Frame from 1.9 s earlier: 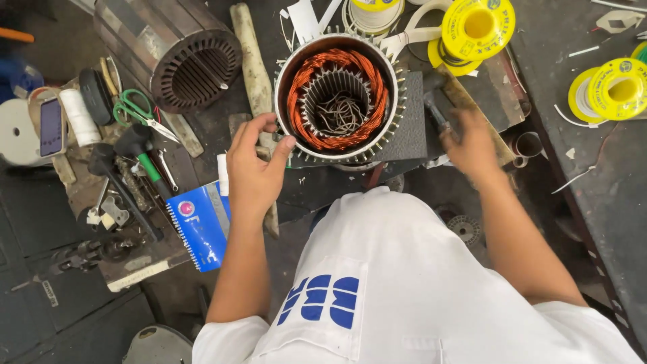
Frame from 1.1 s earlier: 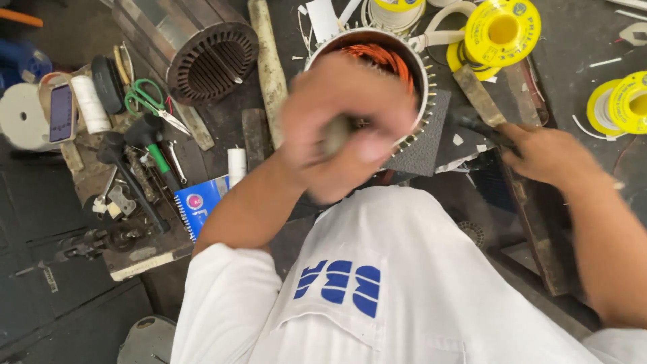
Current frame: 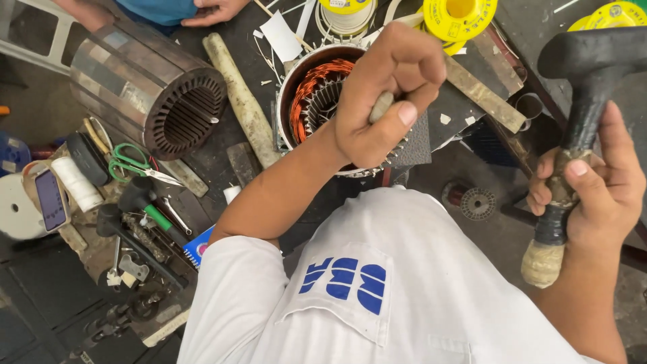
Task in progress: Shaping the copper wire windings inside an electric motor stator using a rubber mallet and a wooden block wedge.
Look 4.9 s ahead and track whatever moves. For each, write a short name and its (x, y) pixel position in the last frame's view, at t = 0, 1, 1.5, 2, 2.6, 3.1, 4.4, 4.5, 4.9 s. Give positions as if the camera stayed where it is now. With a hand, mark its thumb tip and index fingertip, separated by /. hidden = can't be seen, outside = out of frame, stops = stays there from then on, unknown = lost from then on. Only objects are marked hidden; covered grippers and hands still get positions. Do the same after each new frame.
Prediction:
black rubber mallet with taped handle: (576, 142) (557, 133) (464, 167) (492, 126) (442, 85) (434, 90) (455, 37) (391, 49) (382, 38)
finned motor stator with copper windings: (329, 101) (329, 101) (329, 101) (329, 101) (329, 101) (341, 118) (332, 117) (337, 115) (339, 115)
thin pointed wooden stick: (382, 106) (419, 104) (403, 106) (389, 82) hidden hidden hidden hidden hidden
flat rectangular wooden bar: (483, 95) (483, 95) (483, 95) (483, 95) (483, 101) (457, 94) (392, 134) stops
dark gray square turntable plate: (412, 144) (412, 144) (412, 144) (412, 144) (412, 144) (413, 144) (386, 167) stops
left hand: (416, 102)/(436, 81) (445, 99)/(474, 79) (433, 95)/(444, 90) (414, 55)/(425, 19) (296, 133)/(293, 117) (295, 100)/(321, 68) (269, 146)/(271, 123) (305, 117)/(289, 87) (310, 127)/(302, 82)
right hand: (570, 166)/(608, 105) (550, 142)/(603, 86) (453, 181)/(472, 122) (482, 141)/(505, 74) (444, 107)/(440, 79) (440, 120)/(435, 86) (465, 68)/(454, 15) (425, 70)/(394, 37) (416, 66)/(388, 28)

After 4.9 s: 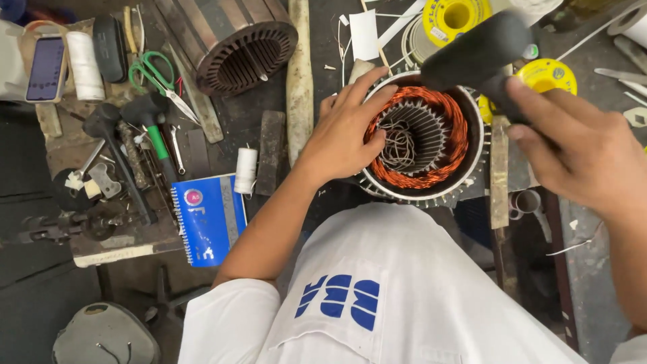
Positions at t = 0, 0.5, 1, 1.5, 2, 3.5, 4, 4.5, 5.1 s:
black rubber mallet with taped handle: (502, 91) (517, 122) (532, 187) (479, 207) (428, 185) (482, 170) (490, 177) (498, 185) (498, 185)
flat rectangular wooden bar: (499, 172) (499, 172) (499, 172) (499, 172) (499, 172) (503, 161) (505, 141) (498, 168) (519, 163)
dark gray square turntable plate: (442, 204) (442, 204) (442, 204) (442, 204) (435, 212) (427, 192) stops
left hand: (382, 133)/(396, 90) (385, 126)/(405, 84) (394, 160)/(396, 135) (393, 201)/(393, 168) (387, 197)/(350, 121) (329, 165)/(327, 149) (303, 165)/(288, 153) (315, 172)/(309, 164) (341, 198)/(332, 189)
right hand: (517, 130)/(515, 85) (527, 164)/(522, 122) (527, 224)/(530, 199) (514, 226)/(490, 205) (471, 203)/(438, 180) (475, 169)/(478, 141) (474, 168)/(482, 142) (514, 163)/(523, 152) (508, 153)/(514, 138)

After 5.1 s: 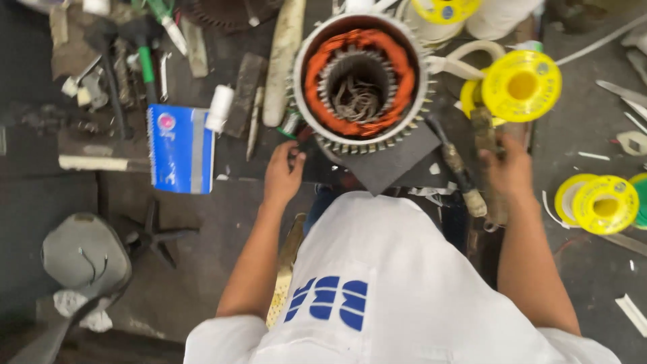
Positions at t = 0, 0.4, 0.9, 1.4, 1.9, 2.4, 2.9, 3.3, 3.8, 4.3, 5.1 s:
black rubber mallet with taped handle: (453, 160) (453, 160) (453, 160) (453, 160) (460, 165) (450, 161) (454, 165) (451, 174) (448, 189) (440, 187) (445, 181)
broad tapered wooden wedge: (195, 49) (195, 49) (195, 49) (195, 49) (195, 49) (195, 49) (195, 49) (195, 49) (195, 49) (198, 49) (38, 137)
flat rectangular wooden bar: (489, 162) (487, 167) (479, 170) (483, 161) stops
left hand: (301, 154)/(296, 145) (275, 155)/(275, 145) (210, 142)/(212, 133) (217, 136)/(220, 129) (205, 80)/(205, 75) (197, 65)/(182, 60) (208, 63)/(182, 53) (207, 73)/(189, 62) (173, 72)/(167, 63) (215, 67)/(189, 56) outside
right hand: (483, 151)/(494, 138) (477, 147)/(492, 118) (465, 151)/(473, 130) (451, 150)/(455, 139) (421, 155)/(443, 125) (425, 160)/(448, 128) (424, 161)/(446, 129) (419, 162)/(446, 131) (402, 168)/(416, 145) (405, 161)/(413, 139) (432, 156)/(440, 141)

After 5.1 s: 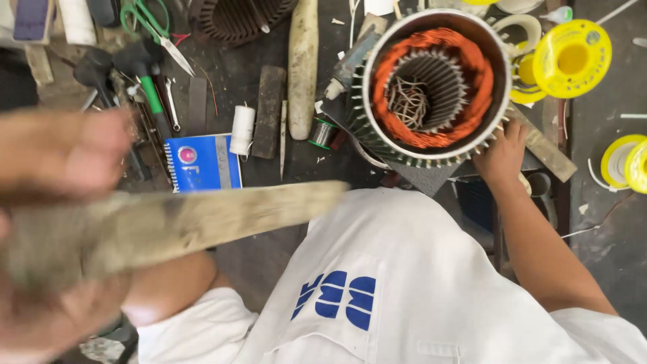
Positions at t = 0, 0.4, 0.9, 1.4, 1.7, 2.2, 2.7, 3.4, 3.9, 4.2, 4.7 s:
black rubber mallet with taped handle: (508, 167) (494, 139) (563, 129) (643, 110) (587, 68) (527, 97) (574, 159) (558, 133) (505, 166) (574, 141) (569, 135)
finned motor stator with copper windings: (430, 89) (430, 89) (430, 89) (430, 89) (430, 89) (434, 86) (451, 86) stops
broad tapered wooden wedge: (152, 231) (298, 70) (278, 77) (462, 138) (447, 135) (412, 119) (406, 54) (370, 100) (363, 103) outside (454, 7)
dark gray square turntable plate: (427, 177) (427, 177) (427, 177) (427, 177) (427, 177) (433, 170) (451, 171) stops
left hand: (54, 232)/(59, 188) (69, 119)/outside (140, 112)/(198, 61) (520, 171)/(465, 114) (549, 106)/(467, 101) (525, 125)/(447, 100) (484, 94)/(482, 57) (498, 113)/(430, 74) (463, 109)/(348, 77) outside (589, 31)/(475, 53)
right hand: (478, 141)/(485, 124) (485, 151)/(491, 122) (572, 142)/(543, 114) outside/(630, 42) (564, 83)/(572, 16) (488, 128)/(490, 111) (571, 155)/(586, 86) (538, 120)/(536, 64) (497, 153)/(482, 91) (570, 128)/(567, 60) (565, 127)/(551, 63)

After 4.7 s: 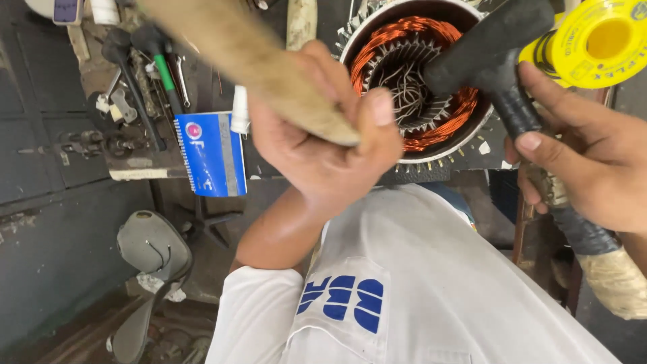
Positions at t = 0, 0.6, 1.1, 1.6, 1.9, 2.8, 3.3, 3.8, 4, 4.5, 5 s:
black rubber mallet with taped handle: (534, 152) (463, 174) (549, 158) (548, 151) (539, 149) (516, 141) (496, 156) (482, 149) (471, 173) (424, 157) (572, 139)
broad tapered wooden wedge: (253, 61) (211, 133) (288, 82) (207, 230) (242, 86) (222, 219) (208, 226) (176, 171) (189, 156) (152, 120) (146, 108)
left hand: (389, 87)/(329, 88) (339, 131)/(300, 128) (365, 99)/(323, 93) (330, 204)/(285, 175) (380, 152)/(297, 55) (290, 246)/(273, 181) (324, 240)/(285, 173) (302, 183)/(280, 137) (306, 174)/(284, 134) (293, 149)/(263, 138) (287, 158)/(261, 114)
right hand: (527, 143)/(522, 66) (456, 182)/(451, 118) (541, 154)/(560, 71) (544, 150)/(557, 68) (534, 143)/(537, 62) (511, 137)/(497, 65) (474, 164)/(459, 97) (466, 157)/(462, 80) (445, 176)/(435, 103) (447, 190)/(424, 137) (566, 140)/(595, 72)

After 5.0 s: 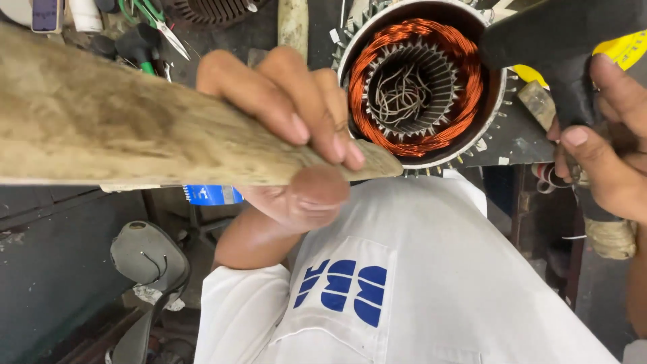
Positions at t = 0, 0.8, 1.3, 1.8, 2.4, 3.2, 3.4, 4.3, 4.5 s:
black rubber mallet with taped handle: (584, 131) (579, 127) (556, 124) (491, 169) (495, 152) (557, 63) (550, 61) (532, 131) (537, 122)
broad tapered wooden wedge: (162, 131) (265, 42) (263, 271) (288, 303) (262, 309) (170, 203) (170, 288) (261, 190) (250, 264)
dark gray square turntable plate: hidden hidden hidden hidden hidden (400, 198) (408, 206) (454, 211) (436, 210)
left hand: (324, 180)/(286, 129) (411, 202)/(421, 139) (351, 298)/(401, 242) (376, 295)/(396, 260) (357, 344)/(389, 259) (295, 221)/(327, 204) (310, 255)/(328, 246) (366, 179)/(358, 175) (386, 189)/(346, 199)
right hand: (577, 133)/(608, 62) (567, 133)/(598, 59) (551, 154)/(566, 78) (488, 147)/(462, 86) (501, 153)/(459, 89) (504, 79)/(503, 41) (489, 112)/(487, 57) (456, 178)/(469, 141) (473, 162)/(481, 134)

